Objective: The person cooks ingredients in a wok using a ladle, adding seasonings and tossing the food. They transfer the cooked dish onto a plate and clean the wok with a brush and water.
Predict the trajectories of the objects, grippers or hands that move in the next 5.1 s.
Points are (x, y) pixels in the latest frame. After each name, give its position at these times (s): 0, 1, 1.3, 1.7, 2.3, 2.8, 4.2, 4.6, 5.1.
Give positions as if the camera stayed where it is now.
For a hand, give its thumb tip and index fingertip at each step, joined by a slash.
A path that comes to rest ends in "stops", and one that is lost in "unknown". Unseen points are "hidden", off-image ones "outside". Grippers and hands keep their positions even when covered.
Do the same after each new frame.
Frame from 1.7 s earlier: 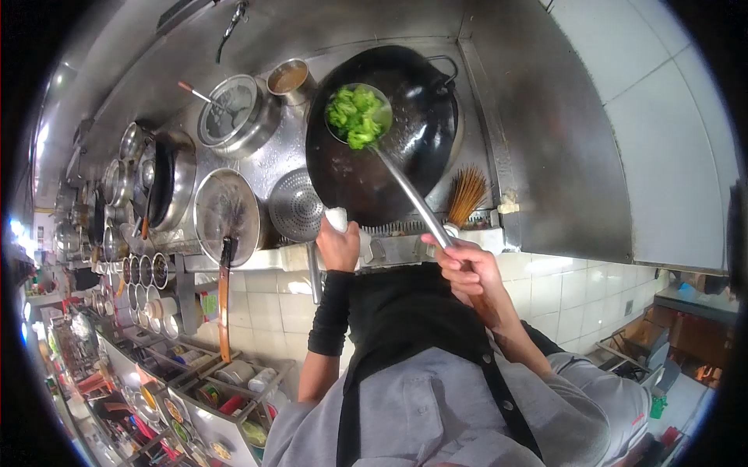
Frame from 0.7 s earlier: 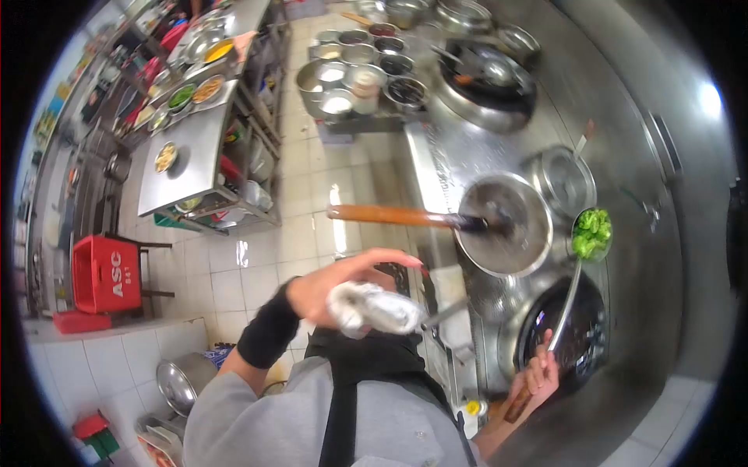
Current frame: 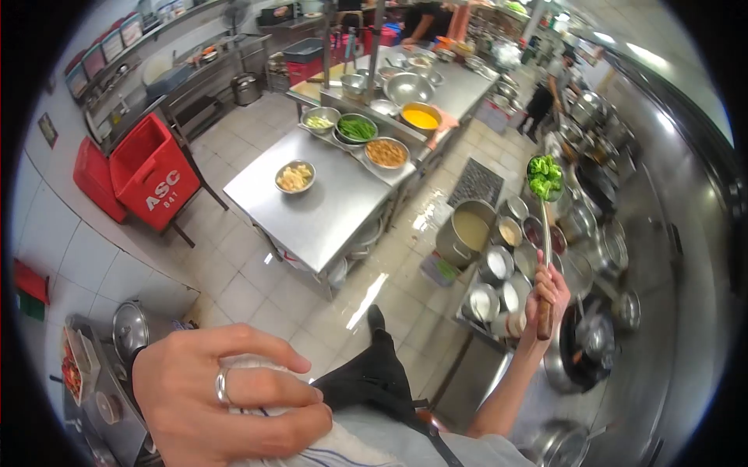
long steel ladle with wooden grip: (546, 233) (443, 69) (454, 88) (535, 201) outside outside outside outside outside
green broccoli florets: (543, 176) (428, 73) (428, 73) (428, 73) hidden hidden hidden hidden hidden
white folded cloth: (316, 426) (374, 187) (384, 138) (448, 273) outside outside hidden outside outside
left hand: outside/(321, 445) (378, 194)/(373, 182) (389, 152)/(390, 133) (518, 212)/(559, 198) outside outside unknown
right hand: (554, 268)/(540, 253) (439, 82)/(438, 84) (444, 93)/(448, 97) (527, 233)/(527, 236) outside outside outside outside outside

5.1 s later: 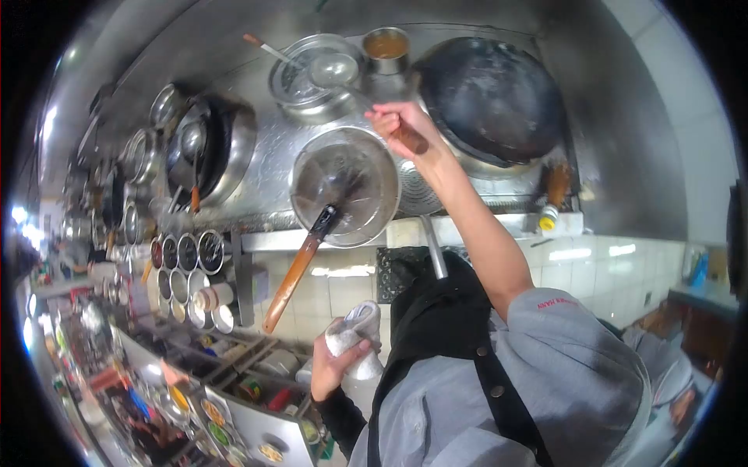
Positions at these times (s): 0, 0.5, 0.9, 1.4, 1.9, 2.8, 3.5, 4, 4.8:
long steel ladle with wooden grip: (356, 96) (542, 166) (596, 198) (581, 209) (570, 217) stops
white folded cloth: (355, 336) (451, 280) (515, 222) (532, 172) (472, 249) (505, 259) (501, 251) (509, 178) (505, 173)
bamboo wok brush: (554, 195) (554, 195) (554, 195) (560, 195) (616, 166) (485, 94) (521, 109) (517, 136) (560, 110)
left hand: (368, 345)/(362, 327) (461, 296)/(457, 268) (529, 221)/(522, 200) (535, 188)/(527, 174) (488, 250)/(475, 242) (519, 244)/(510, 241) (512, 242)/(505, 234) (501, 159)/(510, 166) (502, 171)/(499, 164)
right hand: (378, 105)/(378, 111) (549, 201)/(550, 211) (584, 253)/(590, 241) (548, 223)/(555, 220) (618, 189)/(618, 176) (498, 112)/(500, 100) (524, 126)/(522, 114) (535, 147)/(530, 136) (579, 140)/(575, 117)

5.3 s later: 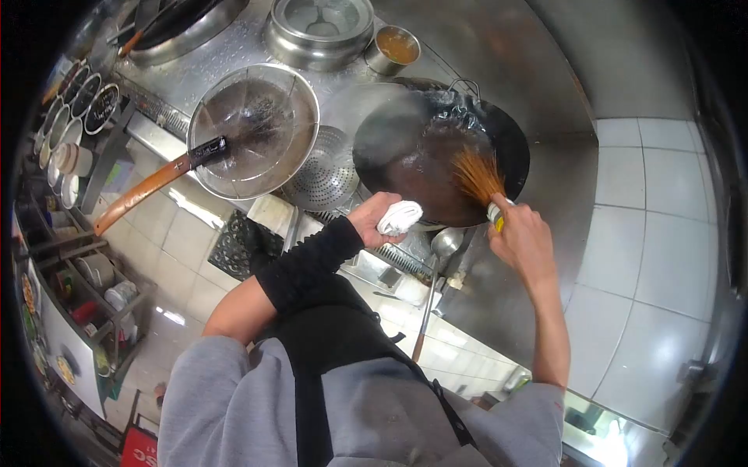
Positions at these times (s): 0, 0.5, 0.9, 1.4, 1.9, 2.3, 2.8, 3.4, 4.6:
black wok: (442, 158) (452, 144) (434, 167) (434, 158) stops
white folded cloth: (400, 217) (412, 229) (415, 241) (322, 235) stops
bamboo wok brush: (483, 187) (497, 147) (465, 208) (419, 141) (417, 161) (413, 163) (420, 169) (465, 185) (438, 181)
left hand: (401, 201)/(407, 210) (418, 214)/(426, 231) (417, 224)/(419, 231) (338, 230)/(314, 213) (566, 383)/(590, 364) (558, 453)/(573, 442) (566, 455)/(562, 446) (587, 409)/(577, 406) (500, 348)/(491, 343)
right hand: (499, 227)/(501, 205) (514, 201)/(499, 182) (484, 242)/(491, 226) (438, 178)/(447, 167) (439, 198)/(445, 184) (446, 197)/(450, 186) (452, 194)/(454, 186) (459, 211)/(466, 200) (452, 213)/(459, 200)

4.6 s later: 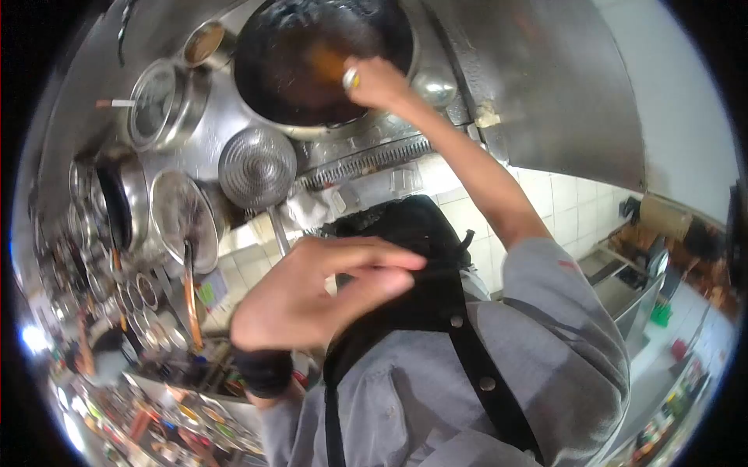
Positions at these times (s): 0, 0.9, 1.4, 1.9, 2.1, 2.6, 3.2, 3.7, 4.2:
long steel ladle with wooden grip: (453, 114) (465, 149) (448, 156) (439, 157) (172, 285) (120, 378) (407, 225) (366, 254) (366, 254)
bamboo wok brush: (333, 67) (420, 140) stops
left hand: (406, 286)/(416, 265) (595, 443)/(647, 419) unknown
right hand: (356, 82)/(353, 64) (466, 206)/(476, 204) (468, 219)/(474, 219) (456, 218)/(460, 216) (410, 204)/(412, 196) (273, 257)/(276, 243) (447, 220)/(455, 209) (416, 179)/(411, 178) (422, 165)/(416, 167)

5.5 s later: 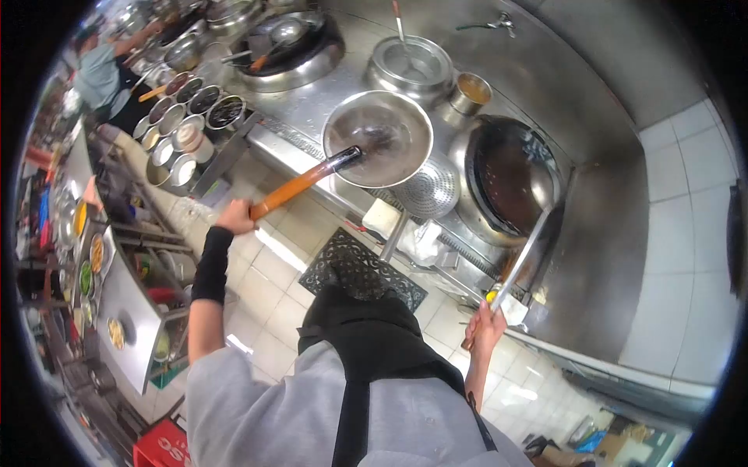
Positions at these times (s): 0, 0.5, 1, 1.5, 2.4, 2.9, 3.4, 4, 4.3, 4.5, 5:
long steel ladle with wooden grip: (526, 248) (425, 192) (373, 187) (454, 206) (446, 195) (140, 148) (91, 181) (130, 167) (123, 169) (110, 181) (84, 221)
large mesh strainer with wooden handle: (362, 148) (312, 95) (297, 122) (330, 135) (366, 139) stops
small steel bowl: (118, 333) (118, 333) (118, 333) (118, 333) (118, 333) (118, 333) (117, 336) (115, 311) (109, 287) (111, 278) (131, 233)
pale yellow food pieces: (117, 333) (117, 333) (117, 333) (117, 333) (117, 333) (117, 333) (118, 336) (118, 314) (112, 290) (115, 281) (132, 233)
left hand: (255, 227)/(252, 209) (253, 247)/(245, 237) (251, 263)/(244, 255) (279, 265)/(272, 254) (164, 269)/(164, 265) (125, 344)/(129, 341) (125, 342)/(129, 340) (123, 323)/(125, 323) (114, 302)/(115, 304) (115, 297)/(115, 299) (125, 253)/(124, 255)
right hand: (483, 303)/(482, 307) (416, 268)/(417, 257) (380, 243)/(383, 249) (455, 264)/(446, 250) (423, 214)/(424, 235) (149, 172)/(152, 174) (118, 192)/(122, 191) (150, 179)/(151, 182) (144, 180)/(144, 182) (136, 188)/(135, 191) (128, 233)/(124, 237)

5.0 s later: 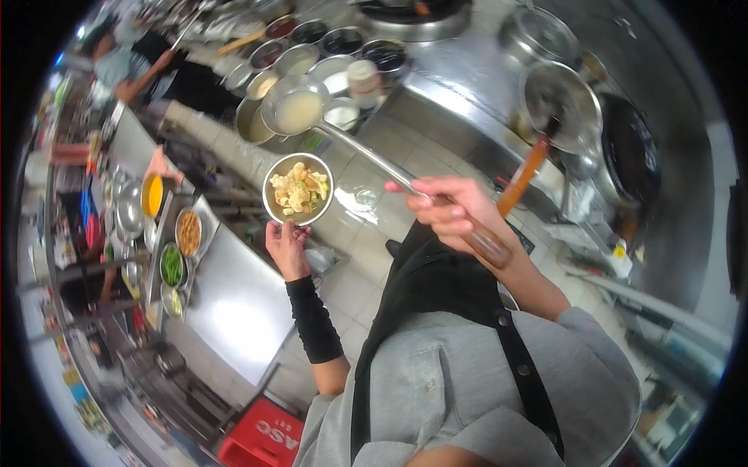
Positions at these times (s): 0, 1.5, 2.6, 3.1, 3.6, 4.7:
long steel ladle with wooden grip: (368, 154) (671, 220) (663, 220) (661, 211) (669, 223) (272, 52)
small steel bowl: (298, 189) (659, 136) (667, 121) (642, 128) (564, 98) (245, 314)
pale yellow food pieces: (298, 189) (633, 162) stops
left hand: (289, 218)/(286, 222) (652, 138)/(653, 134) (660, 126)/(658, 123) (638, 132)/(637, 126) (564, 123)/(557, 121) (321, 312)/(329, 316)
right hand: (421, 181)/(399, 187) (658, 251)/(659, 247) (646, 244)/(648, 242) (648, 244)/(652, 240) (656, 230)/(656, 240) (293, 74)/(298, 77)

